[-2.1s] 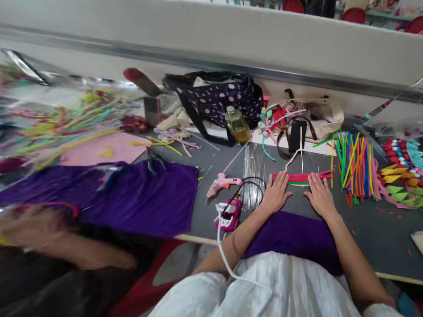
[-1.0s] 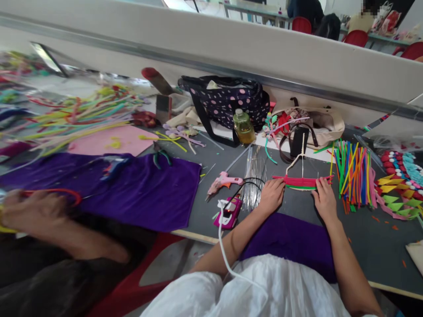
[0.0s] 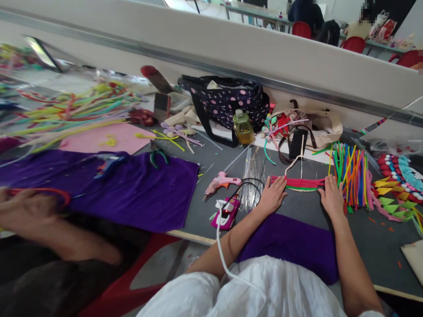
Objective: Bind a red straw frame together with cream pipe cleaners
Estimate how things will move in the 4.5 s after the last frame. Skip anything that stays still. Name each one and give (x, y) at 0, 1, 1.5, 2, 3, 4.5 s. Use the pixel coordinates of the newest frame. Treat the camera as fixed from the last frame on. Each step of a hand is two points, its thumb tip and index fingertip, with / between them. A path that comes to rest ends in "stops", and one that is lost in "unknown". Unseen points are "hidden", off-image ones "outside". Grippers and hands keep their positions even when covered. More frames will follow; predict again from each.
left hand: (286, 193)/(288, 181) (276, 190)/(282, 179) (281, 198)/(285, 195) (295, 206)/(285, 215) (294, 205)/(285, 214) (294, 202)/(296, 187)
right hand: (321, 188)/(325, 177) (311, 197)/(313, 184) (326, 198)/(329, 186) (374, 203)/(374, 200) (361, 191)/(359, 192) (311, 196)/(311, 185)

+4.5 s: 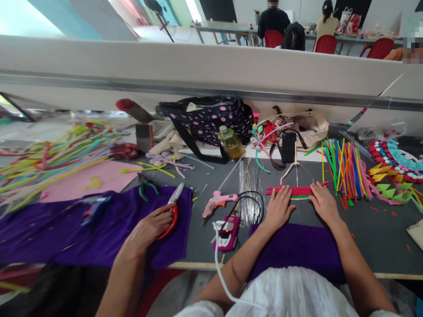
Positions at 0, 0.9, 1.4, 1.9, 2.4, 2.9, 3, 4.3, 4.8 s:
left hand: (295, 206)/(294, 190) (278, 197)/(279, 186) (281, 193)/(281, 188) (281, 194)/(281, 186) (280, 202)/(281, 190) (265, 202)/(262, 190) (266, 195)/(260, 182) (270, 191)/(266, 181) (286, 182)/(287, 179)
right hand: (310, 196)/(309, 185) (306, 197)/(306, 184) (306, 188)/(304, 180) (297, 166)/(299, 161) (308, 165)/(308, 166) (316, 169)/(319, 169) (318, 170)/(321, 171) (327, 172)/(331, 175) (332, 169)/(334, 173)

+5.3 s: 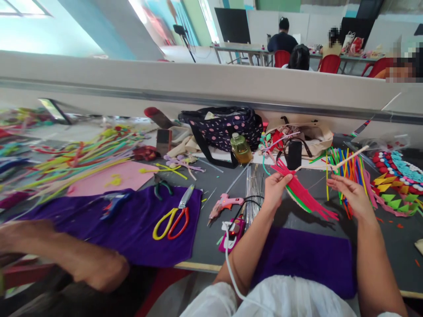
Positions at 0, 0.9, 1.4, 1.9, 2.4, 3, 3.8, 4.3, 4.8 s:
red, green and cream pipe cleaner frame: (302, 193) (298, 181) (296, 184) (309, 155) (304, 154) (308, 164) (313, 167) (319, 168) (320, 168)
left hand: (293, 175)/(293, 174) (282, 159)/(282, 159) (302, 166)/(299, 167) (271, 150)/(274, 151) (287, 165)/(287, 162) (285, 162)/(286, 164) (281, 160)/(290, 161) (289, 163)/(289, 167) (289, 165)/(287, 164)
right hand: (336, 183)/(332, 177) (323, 202)/(320, 209) (334, 182)/(333, 172) (331, 184)/(329, 183) (307, 189)/(308, 188) (338, 167)/(332, 164) (345, 169)/(343, 166) (349, 171)/(348, 167) (353, 173)/(351, 169)

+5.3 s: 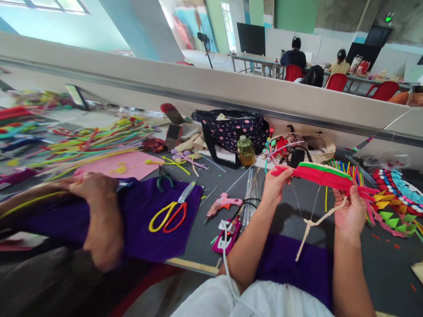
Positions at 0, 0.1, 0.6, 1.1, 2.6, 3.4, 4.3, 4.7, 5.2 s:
red, green and cream pipe cleaner frame: (323, 177) (323, 177) (320, 178) (312, 181) (308, 192) stops
left hand: (293, 170)/(290, 170) (293, 169)/(290, 170) (294, 168)/(295, 170) (294, 174)/(292, 177) (295, 190)/(293, 184) (289, 188)/(287, 189) stops
right hand: (353, 185)/(352, 182) (353, 185)/(352, 182) (351, 185)/(348, 182) (337, 184)/(334, 184) (328, 194)/(328, 195) (329, 194)/(328, 193) (330, 194)/(328, 194) (330, 194)/(328, 194) (327, 194)/(327, 201)

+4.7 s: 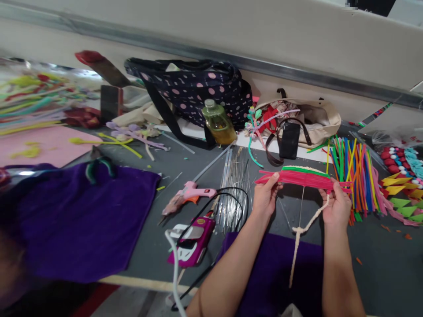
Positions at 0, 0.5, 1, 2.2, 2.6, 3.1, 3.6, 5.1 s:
left hand: (279, 174)/(277, 177) (277, 174)/(275, 177) (277, 173)/(275, 176) (276, 174)/(274, 175) (279, 176)/(279, 170) (280, 175)/(280, 174) (285, 175)/(285, 176) (292, 178)/(289, 176)
right hand: (335, 182)/(332, 181) (332, 182)/(331, 191) (329, 183)/(328, 193) (327, 187)/(326, 192) (330, 184)/(329, 191) (330, 182)/(329, 191) (323, 181)/(323, 194) (329, 177)/(329, 182)

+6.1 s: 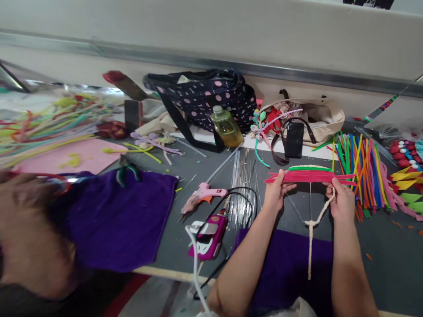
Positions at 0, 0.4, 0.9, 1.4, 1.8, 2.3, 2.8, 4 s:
red, green and cream pipe cleaner frame: (310, 177) (312, 176) (319, 175) (320, 172) (314, 175) (312, 175) (313, 176) (319, 173)
left hand: (284, 169)/(289, 171) (282, 169)/(285, 172) (274, 169)/(275, 169) (295, 181)/(293, 172) (282, 171)/(281, 173) (278, 169)/(276, 169) (277, 169)/(275, 174) (275, 173)/(274, 168)
right hand: (332, 178)/(332, 186) (336, 179)/(337, 186) (341, 179)/(341, 185) (342, 179)/(340, 185) (338, 180)/(337, 187) stops

